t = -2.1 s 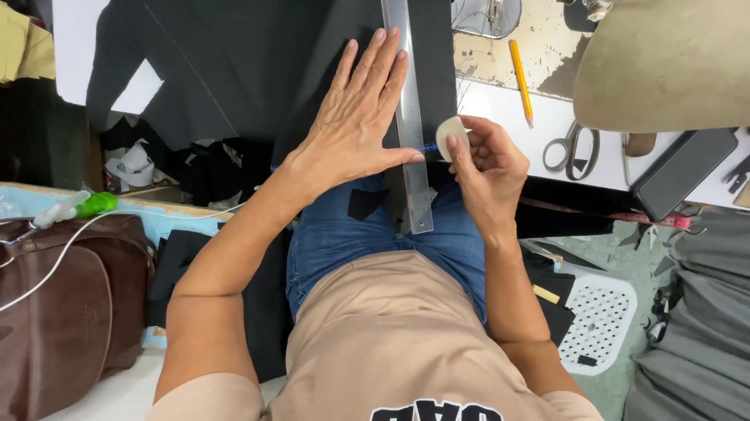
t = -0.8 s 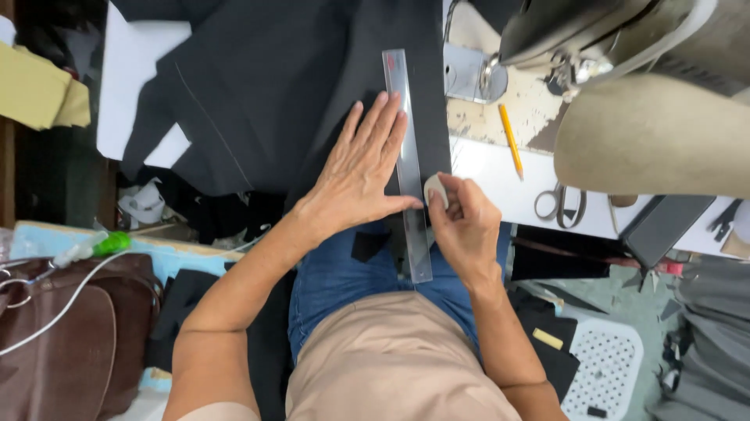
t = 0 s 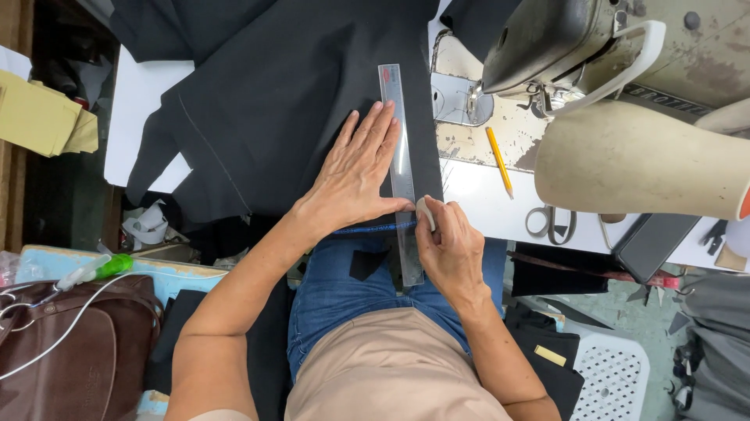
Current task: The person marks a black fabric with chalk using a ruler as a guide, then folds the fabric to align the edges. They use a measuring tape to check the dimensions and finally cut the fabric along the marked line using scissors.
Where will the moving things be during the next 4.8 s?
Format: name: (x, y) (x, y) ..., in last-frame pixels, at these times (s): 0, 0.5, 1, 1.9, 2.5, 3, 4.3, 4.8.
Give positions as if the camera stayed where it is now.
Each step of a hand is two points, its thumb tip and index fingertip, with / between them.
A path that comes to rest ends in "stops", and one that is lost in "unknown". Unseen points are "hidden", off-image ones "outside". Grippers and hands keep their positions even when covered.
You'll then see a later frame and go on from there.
clear plastic ruler: (401, 173) (401, 171) (403, 172) (401, 221) (392, 160) (391, 183) (394, 191) (398, 174)
white tailor's chalk: (425, 213) (425, 207) (411, 88) (447, 207) (433, 209) (424, 200) (421, 211) (418, 213)
large black fabric: (299, 105) (299, 105) (299, 105) (302, 132) stops
left hand: (415, 213)/(397, 124) (412, 212)/(398, 122) (416, 210)/(399, 122) (409, 263)/(399, 174) (402, 197)/(394, 105) (400, 222)/(391, 132) (404, 232)/(391, 142) (409, 212)/(393, 123)
right hand: (425, 216)/(423, 201) (424, 209)/(425, 195) (415, 85)/(412, 76) (449, 208)/(448, 187) (434, 210)/(434, 193) (426, 195)/(427, 185) (425, 211)/(425, 198) (420, 214)/(417, 205)

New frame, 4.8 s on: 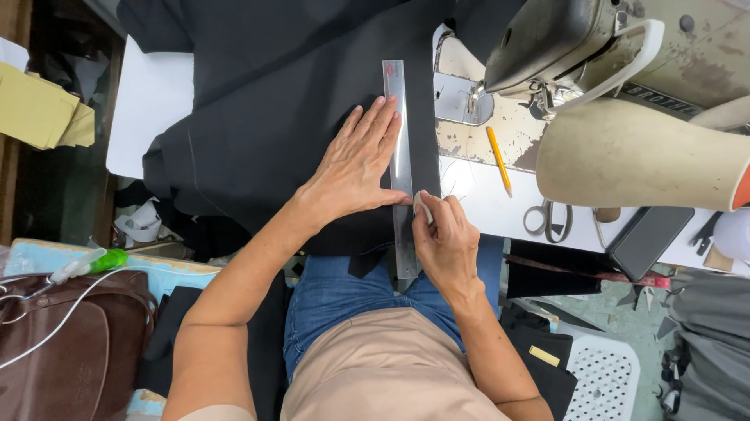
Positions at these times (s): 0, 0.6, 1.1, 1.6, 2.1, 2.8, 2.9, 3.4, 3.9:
clear plastic ruler: (401, 168) (400, 163) (402, 160) (400, 164) (400, 163) (400, 162) (400, 163) (402, 163) (413, 225)
white tailor's chalk: (421, 207) (422, 207) (423, 206) (423, 207) (423, 206) (417, 142) (415, 94) (426, 240) (410, 303)
large black fabric: (305, 129) (305, 129) (305, 129) (305, 129) (305, 129) (305, 129) (305, 129) (305, 129) (304, 152)
left hand: (411, 206)/(397, 118) (413, 202)/(398, 114) (415, 200)/(399, 113) (410, 204)/(398, 117) (413, 204)/(399, 115) (412, 205)/(398, 116) (413, 205)/(399, 114) (414, 203)/(401, 111) (422, 261)/(414, 177)
right hand: (423, 208)/(420, 199) (423, 208)/(421, 199) (425, 209)/(422, 200) (425, 210)/(422, 201) (424, 210)/(422, 200) (423, 142)/(423, 133) (421, 93)/(417, 83) (429, 237)/(426, 226) (412, 299)/(412, 298)

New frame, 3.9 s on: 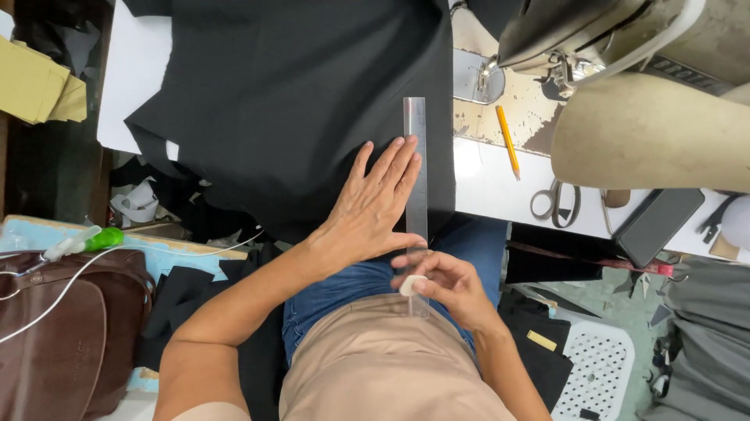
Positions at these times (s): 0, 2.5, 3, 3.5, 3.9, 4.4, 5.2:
clear plastic ruler: (417, 206) (414, 191) (418, 197) (436, 201) (425, 186) (391, 169) (388, 159)
white tailor's chalk: (412, 285) (409, 269) (410, 265) (421, 261) (411, 262) (391, 238) (397, 239)
large black fabric: (305, 129) (284, 129) stops
small black fabric piece: hidden hidden hidden (408, 37) (344, 105) (354, 97) (354, 97)
right hand: (414, 281)/(414, 280) (407, 267)/(408, 262) (410, 265)/(410, 260) (424, 260)/(429, 256) (414, 261)/(416, 259) (393, 236)/(396, 233) (399, 240)/(402, 236)

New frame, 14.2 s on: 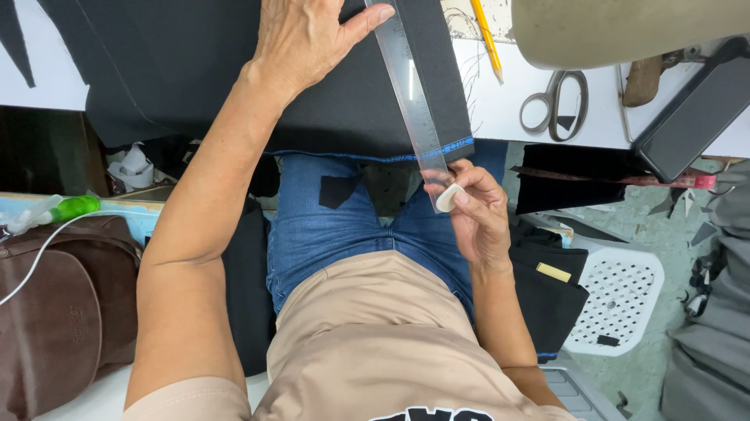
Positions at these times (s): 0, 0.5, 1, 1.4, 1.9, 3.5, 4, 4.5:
clear plastic ruler: (411, 96) (410, 96) (393, 121) (379, 140) (379, 138) hidden (357, 44) hidden
white tailor's chalk: (449, 198) (448, 198) (471, 204) (430, 78) outside (415, 137) (404, 137) (403, 120)
large black fabric: (270, 58) (270, 58) (226, 43) (158, 18) outside stops
right hand: (456, 195)/(454, 190) (454, 196)/(451, 190) (468, 201)/(472, 199) (433, 81)/(436, 64) outside (417, 140)/(419, 137) (407, 135)/(398, 121) (402, 118)/(401, 116)

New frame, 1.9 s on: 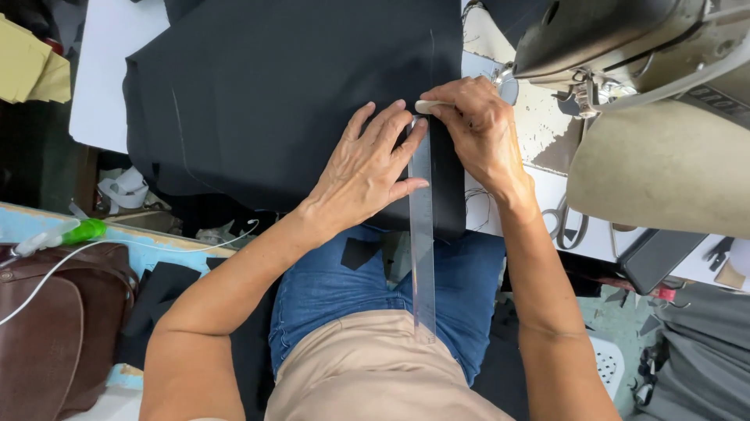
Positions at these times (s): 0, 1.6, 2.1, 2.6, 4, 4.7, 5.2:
clear plastic ruler: (422, 228) hidden (414, 148) hidden (408, 137) (407, 141) (402, 145)
white tailor's chalk: (431, 106) (461, 238) (449, 235) (451, 221) (457, 217) stops
right hand: (434, 102)/(424, 100) (461, 240)/(465, 240) (451, 233)/(448, 222) (450, 219)/(452, 219) (456, 216)/(464, 216) stops

